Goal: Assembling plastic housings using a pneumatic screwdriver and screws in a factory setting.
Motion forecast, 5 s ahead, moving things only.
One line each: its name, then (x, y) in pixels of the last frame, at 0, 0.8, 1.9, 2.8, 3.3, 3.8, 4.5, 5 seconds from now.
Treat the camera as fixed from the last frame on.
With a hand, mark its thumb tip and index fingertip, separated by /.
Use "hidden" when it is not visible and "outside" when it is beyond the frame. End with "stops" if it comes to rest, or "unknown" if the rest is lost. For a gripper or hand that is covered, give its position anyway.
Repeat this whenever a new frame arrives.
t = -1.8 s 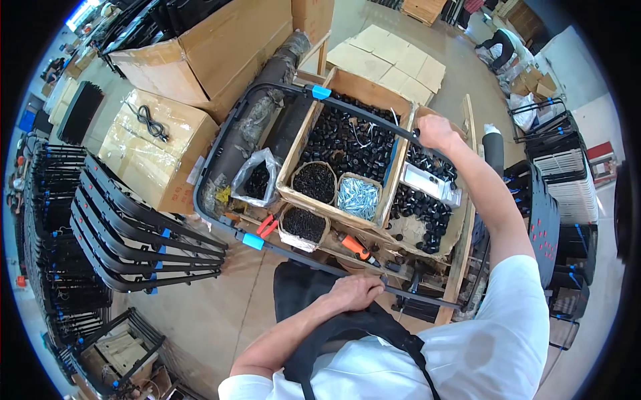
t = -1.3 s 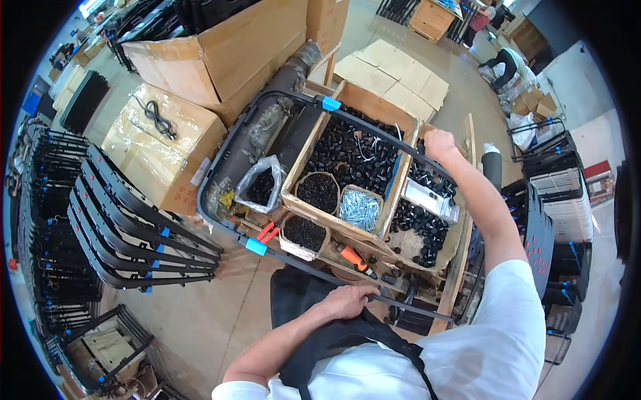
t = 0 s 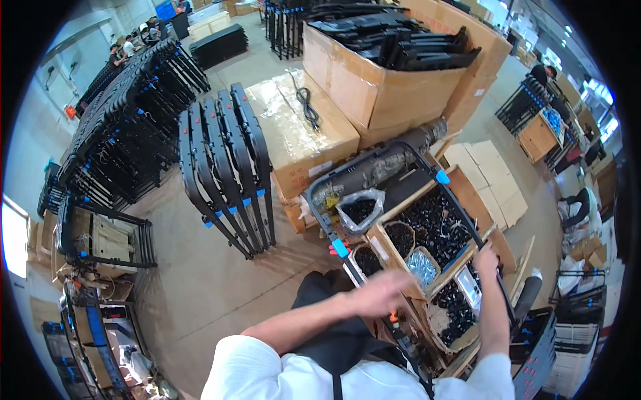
bundled black power cord: (307, 108) (315, 112) (378, 209) (375, 259) stops
left hand: (400, 299)/(417, 279) (320, 106)/(309, 110) (372, 227)/(365, 233) (363, 269)/(356, 262) (362, 272)/(356, 264) stops
right hand: (477, 251)/(487, 248) (402, 341)/(406, 352) (397, 358)/(405, 356) (405, 333)/(410, 349) (398, 346)/(402, 352) (405, 336)/(413, 349) (379, 361)/(391, 366) (393, 354)/(399, 356)

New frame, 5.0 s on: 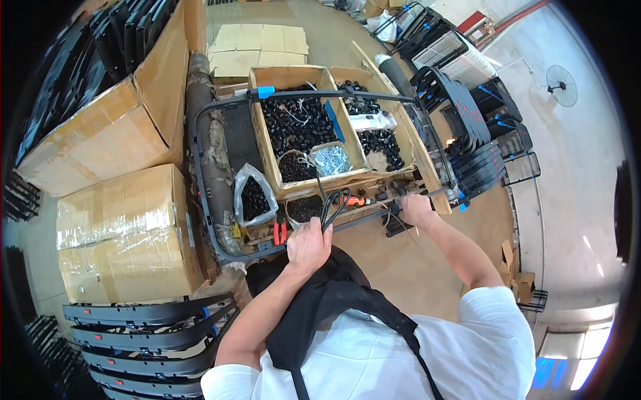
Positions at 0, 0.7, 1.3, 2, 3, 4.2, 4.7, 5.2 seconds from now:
bundled black power cord: (330, 208) (331, 206) (328, 207) (328, 210) (309, 191) (357, 256) (346, 276) (316, 279)
left hand: (330, 227)/(317, 230) (330, 224)/(319, 227) (330, 226)/(318, 228) (329, 226)/(316, 228) (314, 213)/(313, 228) (324, 279)/(321, 270) (314, 282)/(315, 266) (287, 287)/(288, 270)
right hand: (403, 215)/(406, 209) (406, 215)/(407, 212) (401, 207)/(400, 203) (394, 219)/(398, 206) (322, 136)/(315, 143) (377, 260)/(372, 276) (360, 270)/(363, 285) (325, 273)/(329, 286)

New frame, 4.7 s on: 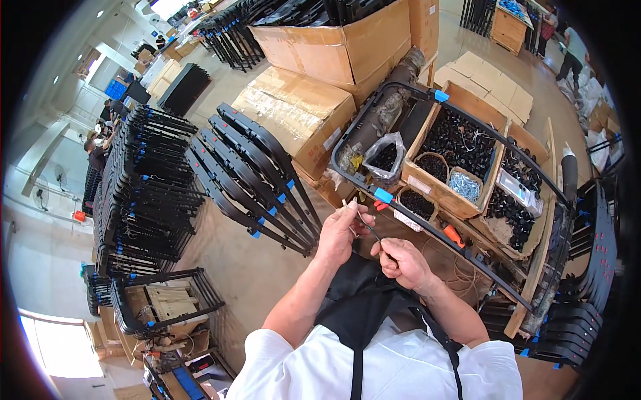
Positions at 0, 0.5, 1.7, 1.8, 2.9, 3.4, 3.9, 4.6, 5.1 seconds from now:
bundled black power cord: (374, 232) (360, 224) (349, 214) (348, 213) (346, 204) (345, 210) (353, 188) stops
left hand: (352, 206)/(365, 205) (339, 202)/(352, 199) (348, 191)/(351, 199) (347, 190)/(350, 198) (340, 228)/(345, 227) (337, 223)/(338, 227) (345, 201)/(350, 204) (347, 194)/(352, 200) (349, 192)/(352, 197)
right hand: (386, 239)/(376, 253) (370, 231)/(362, 242) (353, 219)/(345, 227) (353, 218)/(346, 227) (346, 200)/(337, 206) (357, 181)/(368, 191) (390, 139)/(385, 148) (356, 153)/(363, 163) (356, 149)/(365, 157)

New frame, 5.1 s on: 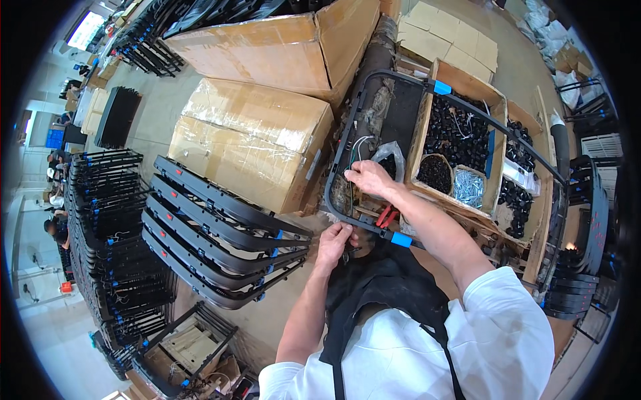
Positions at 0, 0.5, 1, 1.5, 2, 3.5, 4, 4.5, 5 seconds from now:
bundled black power cord: (352, 214) (349, 229) (349, 231) (355, 225) (350, 222) (346, 228) stops
small black cord clip: hidden hidden hidden (363, 198) (346, 226) (353, 229) (343, 224) stops
right hand: (346, 173)/(356, 177) (385, 175)/(386, 176) (388, 167)/(388, 166) (367, 202)/(366, 203) (345, 234)/(351, 228) (359, 240)/(358, 229) (349, 227)/(345, 221) (349, 232)/(345, 226) (347, 232)/(347, 227)

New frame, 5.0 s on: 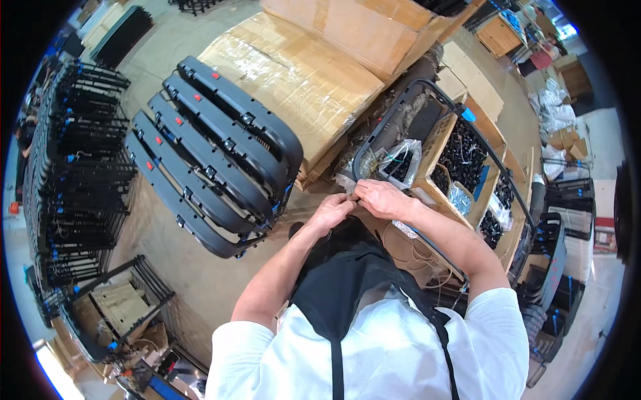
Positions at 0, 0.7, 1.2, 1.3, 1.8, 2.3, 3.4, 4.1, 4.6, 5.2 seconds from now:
bundled black power cord: (354, 200) (341, 216) (343, 216) (339, 217) (339, 215) (327, 211) (340, 177) (342, 184) (332, 192) (338, 201)
small black cord clip: (354, 198) (350, 208) (350, 212) (347, 212) (356, 211) (350, 206) hidden hidden hidden hidden
red-handled pliers: (394, 200) (394, 200) (384, 202) (382, 202) (370, 240) (360, 233) (371, 234) (355, 219) (360, 222) (390, 210)
left hand: (352, 204)/(352, 207) (349, 213)/(349, 218) (349, 213)/(349, 218) (347, 213)/(347, 217) (355, 212)/(358, 214) (349, 210)/(349, 212) (372, 175)/(360, 165) (383, 172)/(371, 168) (382, 177)/(370, 174) (386, 180)/(373, 178)
right hand: (361, 204)/(362, 198) (358, 215)/(358, 211) (373, 203)/(383, 208) (363, 204)/(379, 209) (355, 248)/(355, 253) (351, 246)/(360, 227) (347, 248)/(368, 218) (330, 228)/(362, 209) (340, 235)/(364, 217) (373, 214)/(373, 213)

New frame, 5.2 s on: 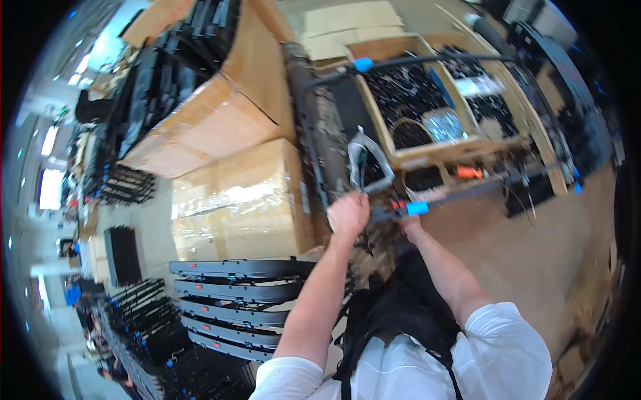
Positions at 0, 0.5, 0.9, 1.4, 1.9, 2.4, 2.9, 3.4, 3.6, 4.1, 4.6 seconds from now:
bundled black power cord: (362, 235) (359, 252) hidden hidden hidden hidden hidden hidden hidden hidden hidden
black vented plastic housing: hidden hidden (136, 92) (143, 84) outside (340, 149) (337, 149) (315, 144) stops
orange pneumatic screwdriver: (470, 173) (470, 173) (470, 173) (470, 173) (470, 173) (470, 173) (470, 173) (470, 173) (470, 173) (462, 175) (481, 184)
handful of small black screws: hidden hidden hidden hidden hidden hidden hidden hidden hidden (408, 196) (423, 188)
left hand: (365, 195)/(357, 203) (307, 168)/(304, 167) (141, 115)/(110, 130) (155, 110)/(129, 119) (151, 77)/(137, 6) (213, 57)/(208, 2) (293, 98)/(284, 81) (414, 194)/(425, 191) (408, 197)/(419, 196) (416, 189)/(414, 196) (430, 177)/(430, 184)
right hand: (395, 213)/(395, 211) (400, 229)/(403, 231) (455, 211)/(449, 212) (453, 204)/(451, 192) unknown

